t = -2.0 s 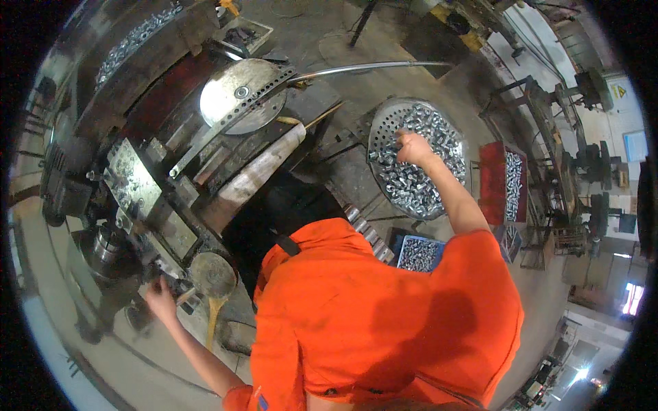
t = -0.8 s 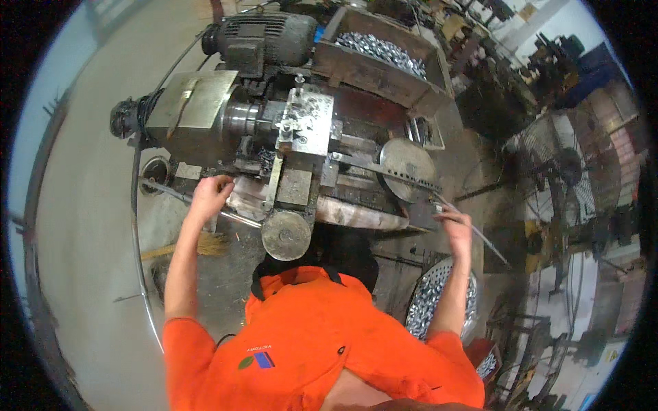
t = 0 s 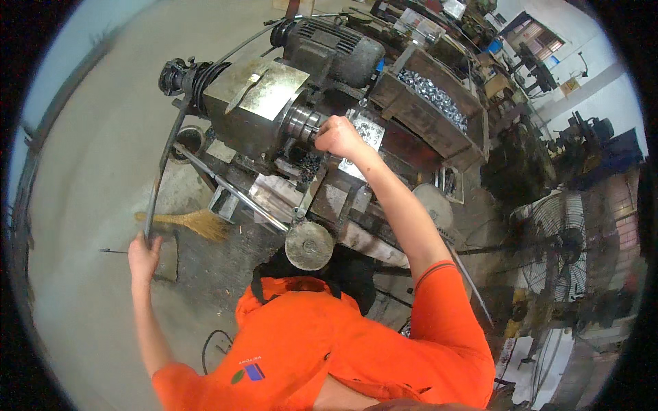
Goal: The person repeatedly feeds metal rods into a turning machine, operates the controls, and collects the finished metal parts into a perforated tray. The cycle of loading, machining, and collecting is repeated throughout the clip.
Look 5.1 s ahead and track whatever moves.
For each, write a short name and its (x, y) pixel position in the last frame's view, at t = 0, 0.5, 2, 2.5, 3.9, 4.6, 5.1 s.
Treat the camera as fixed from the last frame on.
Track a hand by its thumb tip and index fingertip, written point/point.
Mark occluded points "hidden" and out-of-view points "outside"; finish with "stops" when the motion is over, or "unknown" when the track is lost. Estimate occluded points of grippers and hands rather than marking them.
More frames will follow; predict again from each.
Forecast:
long curved steel clamping lever: (156, 187) (160, 185) (131, 177) (131, 177) (131, 177) (131, 177) (118, 168)
steel feed lever with large disc: (463, 272) (463, 272) (451, 272) (420, 286) (460, 273) stops
lathe carriage with tool block: (363, 139) (363, 139) (338, 145) (355, 144) stops
left hand: (158, 240)/(148, 241) (151, 238)/(144, 238) (186, 161)/(185, 164) (200, 157)/(201, 159) (223, 203)/(213, 204) (163, 186)/(161, 176) (105, 197)/(99, 200)
right hand: (322, 139)/(323, 137) (322, 131)/(331, 134) (457, 297)/(463, 295) (408, 320)/(410, 321) (401, 291)/(408, 283) (356, 157)/(355, 143) (318, 143)/(319, 141)

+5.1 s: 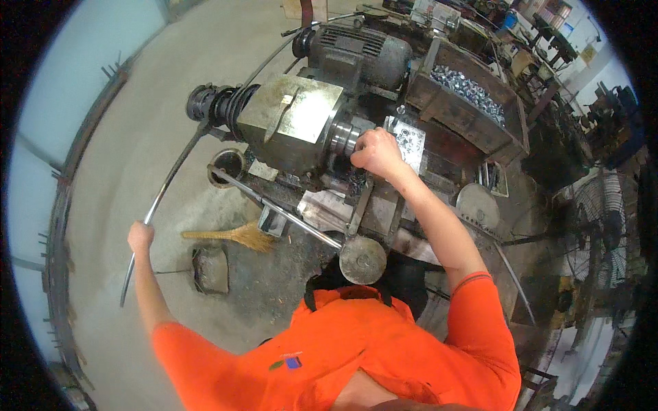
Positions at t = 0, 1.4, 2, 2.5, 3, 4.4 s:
long curved steel clamping lever: (158, 197) (229, 200) (229, 200) (229, 200) (229, 200) (202, 216)
small shiny metal part: hidden hidden (456, 320) (466, 313) (497, 290) (359, 139)
left hand: (148, 225)/(143, 229) (272, 204)/(269, 194) (290, 187)/(282, 184) (296, 186)/(288, 184) (297, 190)/(292, 189) (194, 253)/(196, 262)
right hand: (361, 156)/(361, 153) (481, 242)/(483, 227) (452, 328)/(455, 323) (461, 319)/(463, 318) (501, 304)/(498, 294) (360, 139)/(364, 139)

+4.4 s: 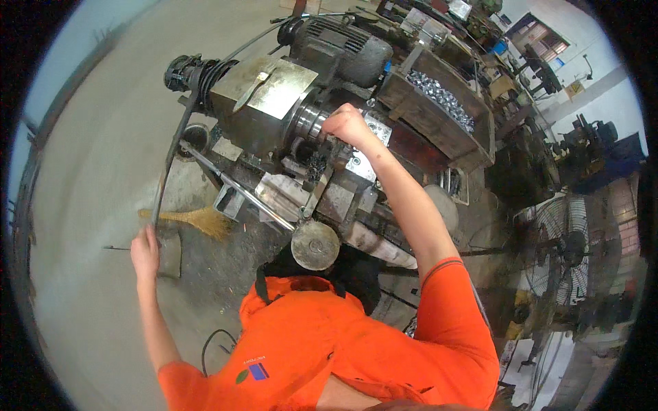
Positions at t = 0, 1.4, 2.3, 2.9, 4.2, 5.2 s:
long curved steel clamping lever: (161, 187) (127, 180) stops
steel cross-slide lever with round hub: (239, 189) (239, 189) (239, 189) (226, 187) (225, 185) (229, 189)
steel feed lever with large disc: (463, 274) (463, 274) (464, 271) (432, 280) (459, 272) (475, 279)
left hand: (149, 225)/(150, 236) (155, 173)/(151, 167) (211, 189)/(206, 183) (206, 154)/(205, 159) (207, 157)/(206, 159) (223, 208)/(214, 200)
right hand: (327, 128)/(331, 128) (549, 393)/(545, 402) (466, 274)/(476, 258) (435, 319)/(439, 319) (466, 287)/(480, 280) (412, 266)/(414, 254)

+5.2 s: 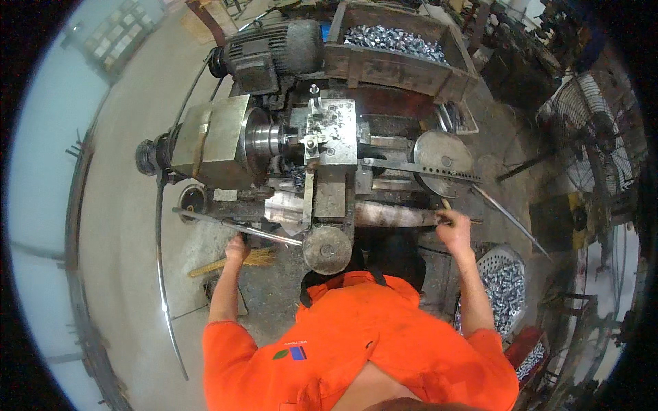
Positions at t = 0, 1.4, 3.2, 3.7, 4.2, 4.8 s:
long curved steel clamping lever: (158, 259) (158, 259) (158, 259) (158, 259) (190, 262) (188, 250)
small shiny metal part: (291, 140) (393, 25) hidden hidden hidden hidden
small shiny metal part: hidden hidden (471, 269) (486, 187) (295, 136) (296, 129)
left hand: (250, 242)/(239, 239) (209, 226)/(205, 225) (265, 207)/(262, 202) (263, 209)/(263, 203) (192, 293)/(184, 290) (197, 291)/(191, 293)
right hand: (440, 225)/(438, 211) (379, 79)/(374, 45) (473, 269)/(478, 272) (492, 206)/(483, 201) (300, 146)/(301, 142) (284, 129)/(290, 130)

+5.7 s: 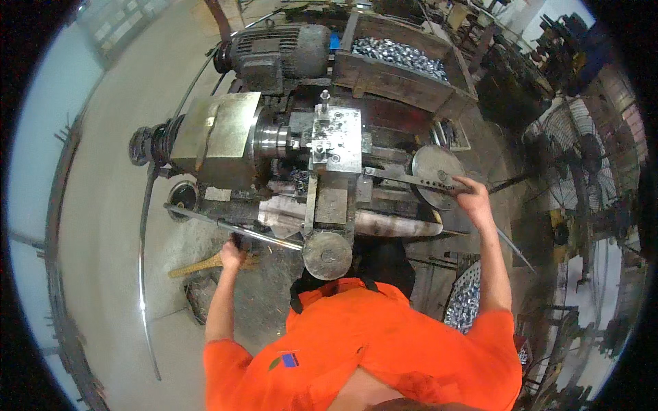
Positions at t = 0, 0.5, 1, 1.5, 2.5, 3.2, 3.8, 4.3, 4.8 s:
long curved steel clamping lever: (141, 257) (141, 257) (141, 257) (141, 257) (141, 257) (141, 257) (167, 252) (168, 237) (152, 244)
steel feed lever with large disc: (499, 231) (485, 222) (455, 246) (455, 244) (495, 227) stops
left hand: (231, 248)/(225, 243) (212, 244)/(208, 240) (200, 208)/(203, 211) (199, 208)/(202, 217) (238, 237)/(232, 243) (178, 243)/(174, 237) (186, 281)/(176, 290) (181, 256)/(179, 258) (163, 258)/(161, 258)
right hand: (458, 194)/(454, 177) (497, 246)/(504, 237) (455, 288)/(459, 285) (451, 291)/(459, 280) (437, 262)/(440, 251) (322, 159)/(317, 143) (293, 159)/(296, 151) (383, 93)/(379, 65) (489, 257)/(491, 250)

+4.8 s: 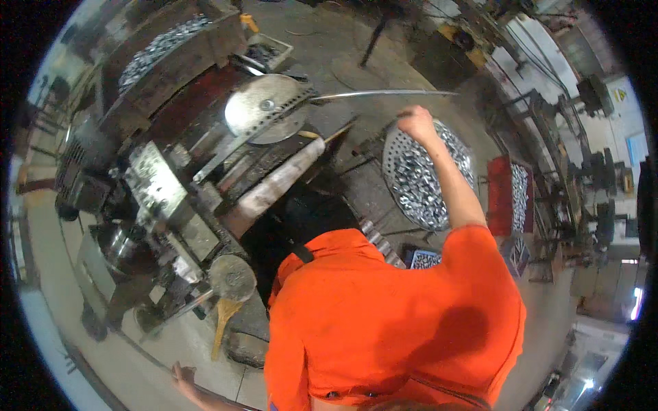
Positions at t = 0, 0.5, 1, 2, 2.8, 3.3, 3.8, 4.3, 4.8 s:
long curved steel clamping lever: (162, 365) (156, 364) (163, 361) (174, 362) (159, 374) (171, 382) stops
steel feed lever with large disc: (368, 92) (368, 92) (368, 92) (368, 92) (368, 92) (374, 97) (371, 97) (354, 147) (352, 141)
small shiny metal part: hidden (408, 153) (415, 166) (136, 218) stops
left hand: (176, 366)/(177, 367) (170, 361)/(170, 362) (172, 359)/(174, 360) (213, 377)/(212, 385) (182, 401)/(180, 403) (205, 307)/(198, 307) (166, 328)/(169, 327) (154, 314)/(163, 313) (153, 317)/(165, 317)
right hand: (397, 126)/(395, 117) (414, 161)/(412, 156) (412, 161)/(415, 156) (149, 222)/(144, 219) (147, 218)/(142, 211) (329, 104)/(318, 88) (404, 111)/(407, 101) (388, 186)/(391, 178) (393, 175)/(392, 157)

